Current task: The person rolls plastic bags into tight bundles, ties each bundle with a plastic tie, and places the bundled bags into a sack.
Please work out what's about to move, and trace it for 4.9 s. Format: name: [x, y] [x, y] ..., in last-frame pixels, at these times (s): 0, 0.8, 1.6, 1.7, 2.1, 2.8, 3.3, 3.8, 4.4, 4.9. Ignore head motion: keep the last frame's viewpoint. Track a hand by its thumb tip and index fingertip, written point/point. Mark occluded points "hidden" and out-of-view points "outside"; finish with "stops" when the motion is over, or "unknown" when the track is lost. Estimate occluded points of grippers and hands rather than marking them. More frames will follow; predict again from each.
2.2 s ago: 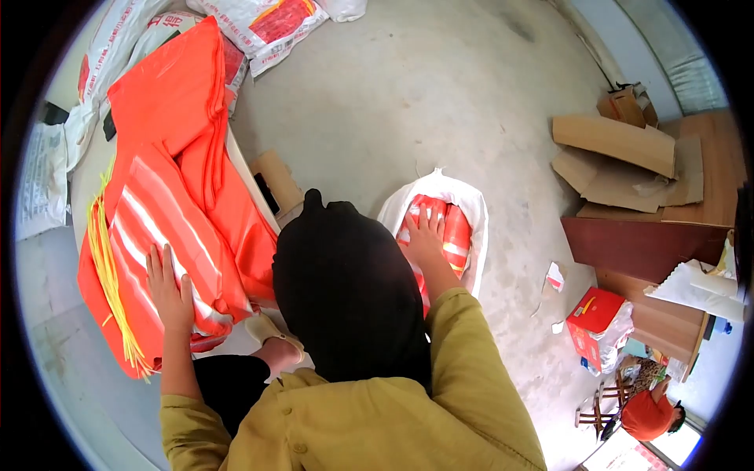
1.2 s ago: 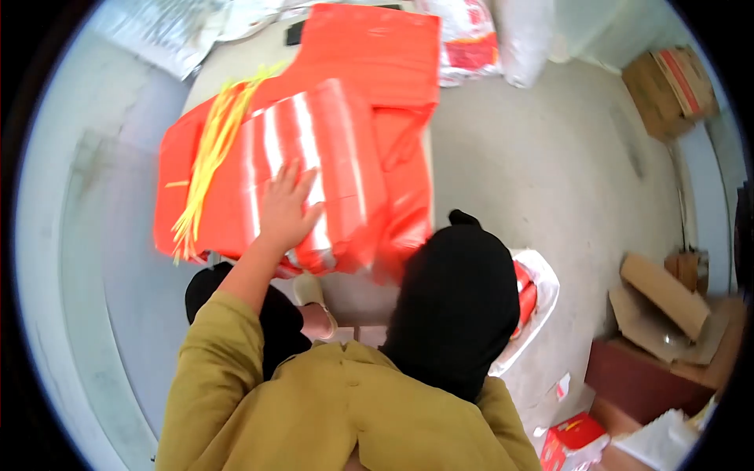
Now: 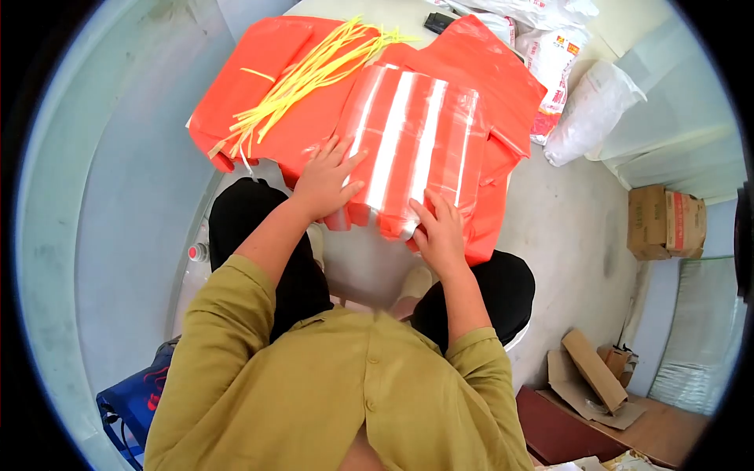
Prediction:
left hand: [358, 184]/[364, 151] [338, 144]/[332, 131] [329, 203]/[323, 162] [329, 199]/[329, 163] [339, 188]/[344, 193] [365, 197]/[366, 185] [381, 232]/[408, 201] [378, 231]/[408, 202] [377, 231]/[406, 201] [378, 217]/[405, 200]
right hand: [423, 228]/[414, 204] [438, 188]/[425, 188] [384, 218]/[382, 195] [354, 220]/[342, 197] [373, 212]/[376, 194] [414, 200]/[419, 207] [472, 216]/[475, 206] [466, 221]/[466, 227] [463, 248]/[456, 258] [455, 245]/[460, 238]

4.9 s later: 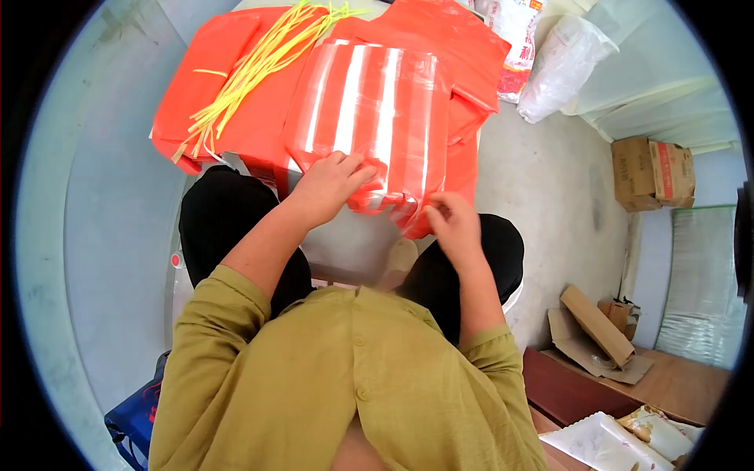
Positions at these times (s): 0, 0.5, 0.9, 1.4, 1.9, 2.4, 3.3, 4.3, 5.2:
red and white striped plastic bag: [371, 120] [368, 113] [371, 116] [371, 115] [371, 117] [364, 108] [366, 107] [368, 105] [365, 125]
left hand: [343, 191]/[368, 170] [345, 200]/[370, 170] [355, 169]/[355, 162] [352, 170]/[358, 159] [343, 194]/[368, 178] [347, 198]/[361, 186] [354, 174]/[347, 168] [337, 175]/[348, 161] [296, 145]/[293, 139]
right hand: [427, 209]/[432, 201] [378, 198]/[374, 183] [464, 158]/[464, 145] [433, 163]/[452, 140] [426, 246]/[427, 228] [384, 160]/[377, 159] [372, 201]/[368, 184] [390, 179]/[378, 164] [411, 148]/[417, 142]

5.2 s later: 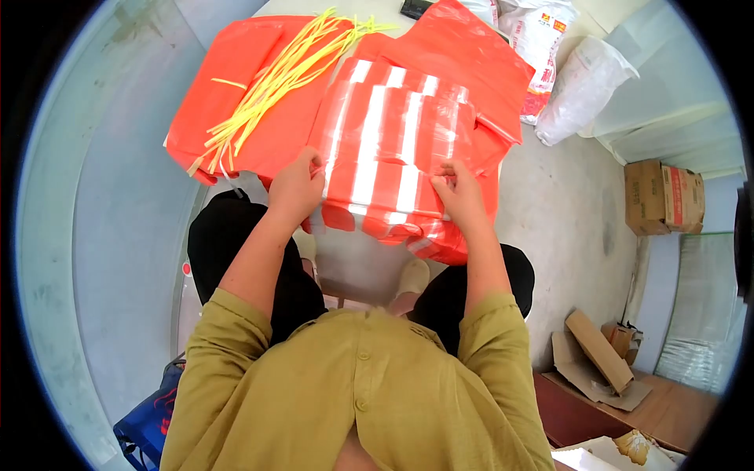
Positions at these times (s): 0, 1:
right hand: [434, 181]/[439, 173] [468, 223]/[465, 214]

